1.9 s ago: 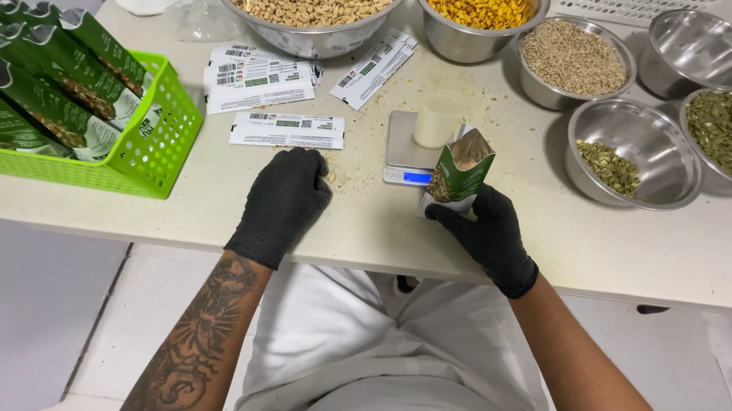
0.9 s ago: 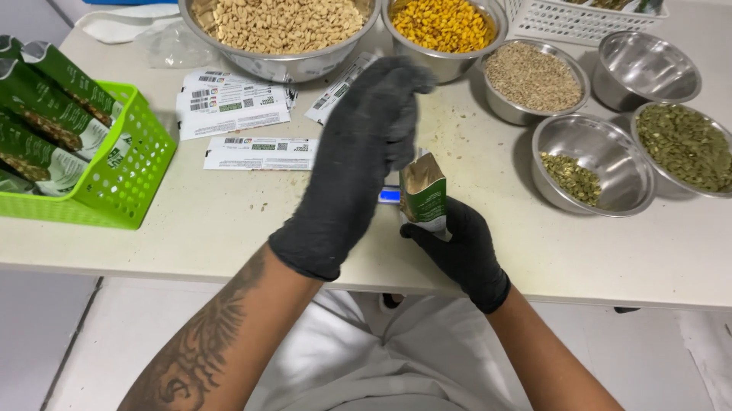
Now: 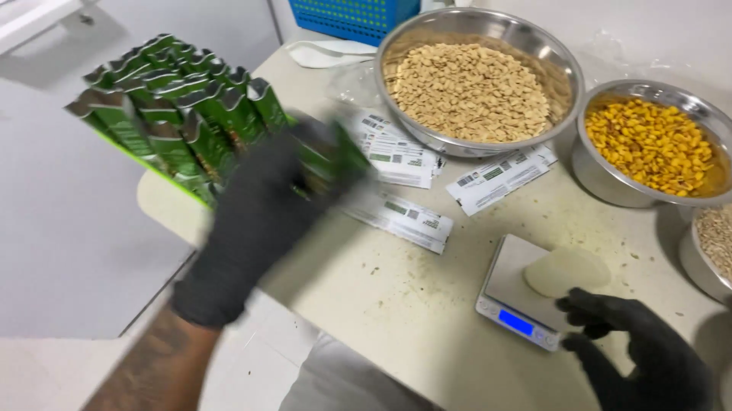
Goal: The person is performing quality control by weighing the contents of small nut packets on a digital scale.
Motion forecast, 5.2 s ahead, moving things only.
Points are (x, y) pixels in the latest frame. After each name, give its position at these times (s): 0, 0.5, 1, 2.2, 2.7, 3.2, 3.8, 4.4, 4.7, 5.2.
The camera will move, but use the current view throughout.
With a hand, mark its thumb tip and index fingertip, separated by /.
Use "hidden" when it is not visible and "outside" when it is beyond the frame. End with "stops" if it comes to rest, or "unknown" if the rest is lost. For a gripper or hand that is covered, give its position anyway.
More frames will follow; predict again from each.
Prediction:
green and white nut packet: (332, 158) (252, 158) (249, 138) (232, 155) (238, 133) hidden hidden hidden hidden hidden
left hand: (357, 171)/(341, 167) (250, 163)/(244, 150) (231, 130)/(216, 140) (220, 149)/(203, 124) (299, 183)/(254, 210) (487, 192)/(482, 202) (532, 315)/(500, 310) outside outside outside
right hand: (563, 334)/(573, 288) (593, 396)/(596, 364) (619, 350)/(612, 321) (672, 394)/(676, 363) (656, 397)/(651, 370) outside outside outside outside outside

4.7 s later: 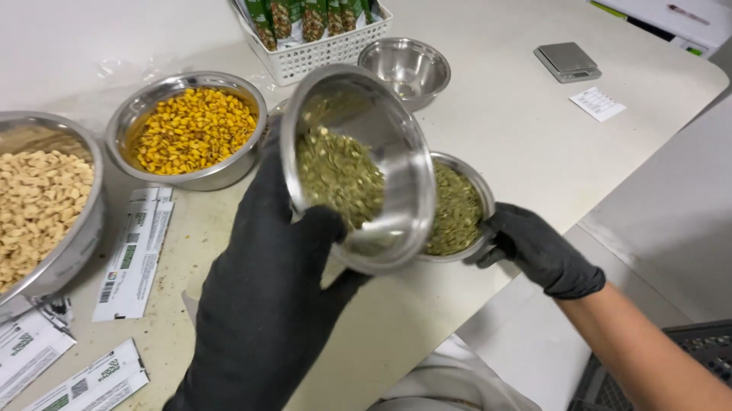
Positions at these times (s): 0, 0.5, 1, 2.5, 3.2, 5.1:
steel bowl with few pumpkin seeds: (358, 169) (366, 102) (420, 100) (401, 66) (384, 92) (384, 92)
steel bowl full of pumpkin seeds: (451, 207) (403, 206) (396, 212) stops
small translucent plastic cup: (225, 285) (225, 285) (225, 285) (225, 285) (225, 283) (212, 306)
left hand: (373, 273)/(334, 255) (349, 166)/(357, 165) (369, 150)/(379, 124) outside (125, 201)/(135, 268) (99, 307)/(92, 286)
right hand: (489, 217)/(477, 228) (449, 226)/(435, 233) (464, 153)/(473, 111) (434, 90)/(443, 91) (221, 314)/(216, 258) (122, 115)/(148, 132)

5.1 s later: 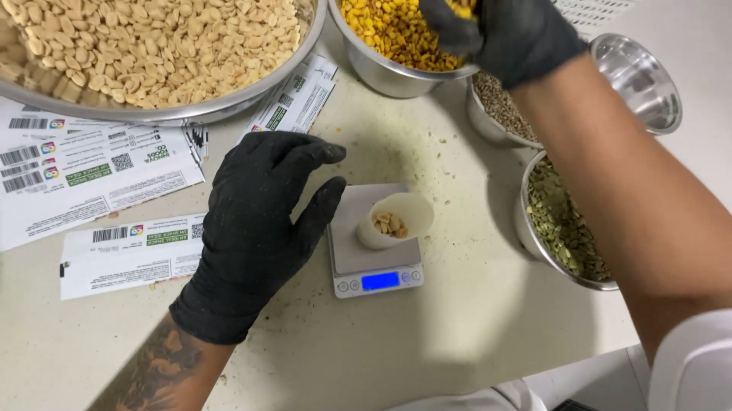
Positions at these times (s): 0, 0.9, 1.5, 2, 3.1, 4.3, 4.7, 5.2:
left hand: (336, 179)/(337, 152) (343, 193)/(344, 177) (340, 189)/(344, 176) (339, 191)/(341, 178) (339, 184)/(339, 178) (341, 179)/(334, 176) (333, 180)/(328, 179) (330, 181)/(329, 179)
right hand: outside/(458, 2) (421, 71)/(426, 26) (442, 184)/(430, 173) (497, 67)/(516, 95) (393, 134)/(443, 179) (689, 137)/(689, 179) (528, 91)/(547, 181) (439, 120)/(459, 176)

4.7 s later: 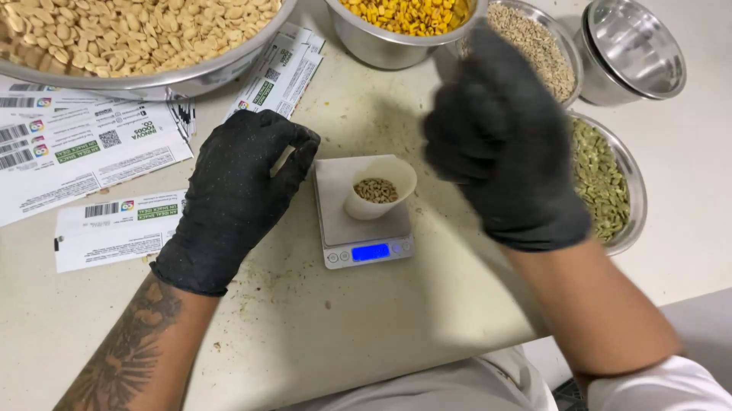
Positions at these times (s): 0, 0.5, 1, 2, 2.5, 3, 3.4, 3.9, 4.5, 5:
green and white nut packet: (124, 229) (124, 229) (124, 229) (245, 209) (328, 219) outside outside outside stops
small translucent plastic cup: (380, 188) (380, 188) (380, 188) (389, 187) (386, 195) (420, 131) (363, 181) stops
left hand: (310, 144)/(306, 144) (307, 145)/(307, 144) (307, 143)/(306, 146) (235, 205)/(227, 191) (310, 210)/(310, 206) unknown
right hand: (487, 29)/(511, 124) (397, 64)/(424, 125) (646, 105)/(633, 156) (382, 233)/(370, 150) (439, 196)/(345, 143) (400, 181)/(409, 83) (361, 205)/(357, 122) (394, 196)/(399, 109) (400, 190)/(412, 103) (399, 185)/(409, 105)

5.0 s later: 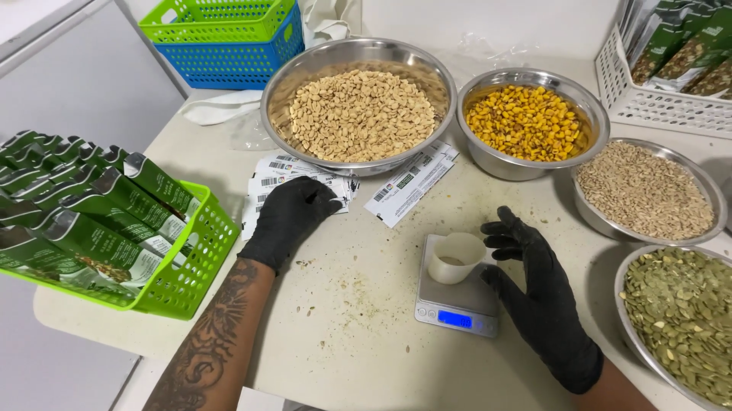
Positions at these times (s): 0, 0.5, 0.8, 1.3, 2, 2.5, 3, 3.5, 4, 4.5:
green and white nut packet: hidden hidden hidden (340, 192) (541, 87) (541, 109) (576, 101) hidden hidden hidden
left hand: (339, 204)/(332, 203) (342, 203)/(332, 205) (341, 215)/(334, 201) (346, 208)/(339, 200) (474, 101)/(457, 102) (476, 117)/(475, 120) (491, 129)/(498, 118) (504, 177)/(490, 153) (500, 196)/(459, 192) (502, 136)/(484, 136)
right hand: (485, 268)/(504, 210) (486, 267)/(503, 211) (488, 267)/(503, 211) (488, 265)/(502, 209) (470, 144)/(469, 119) (488, 153)/(503, 142) (499, 148)/(532, 105) (496, 170)/(515, 153) (526, 182)/(516, 180) (561, 154)/(558, 148)

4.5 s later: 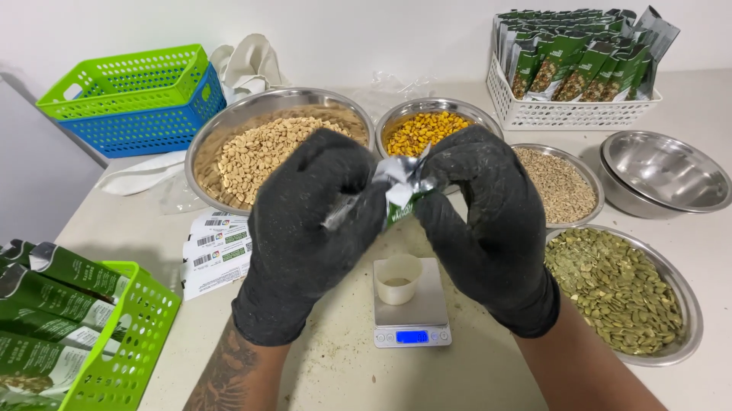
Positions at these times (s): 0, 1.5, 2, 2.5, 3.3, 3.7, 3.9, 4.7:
green and white nut packet: (395, 190) (262, 303) (266, 309) stops
green and white nut packet: hidden hidden hidden (249, 240) (378, 168) (363, 212) (362, 228) (366, 213)
left hand: (385, 177)/(371, 180) (310, 287)/(310, 282) (270, 248)/(267, 237) (272, 241)/(264, 246) (374, 165)/(368, 154) (377, 207)/(354, 192) (375, 216)/(344, 215) (379, 203)/(364, 179)

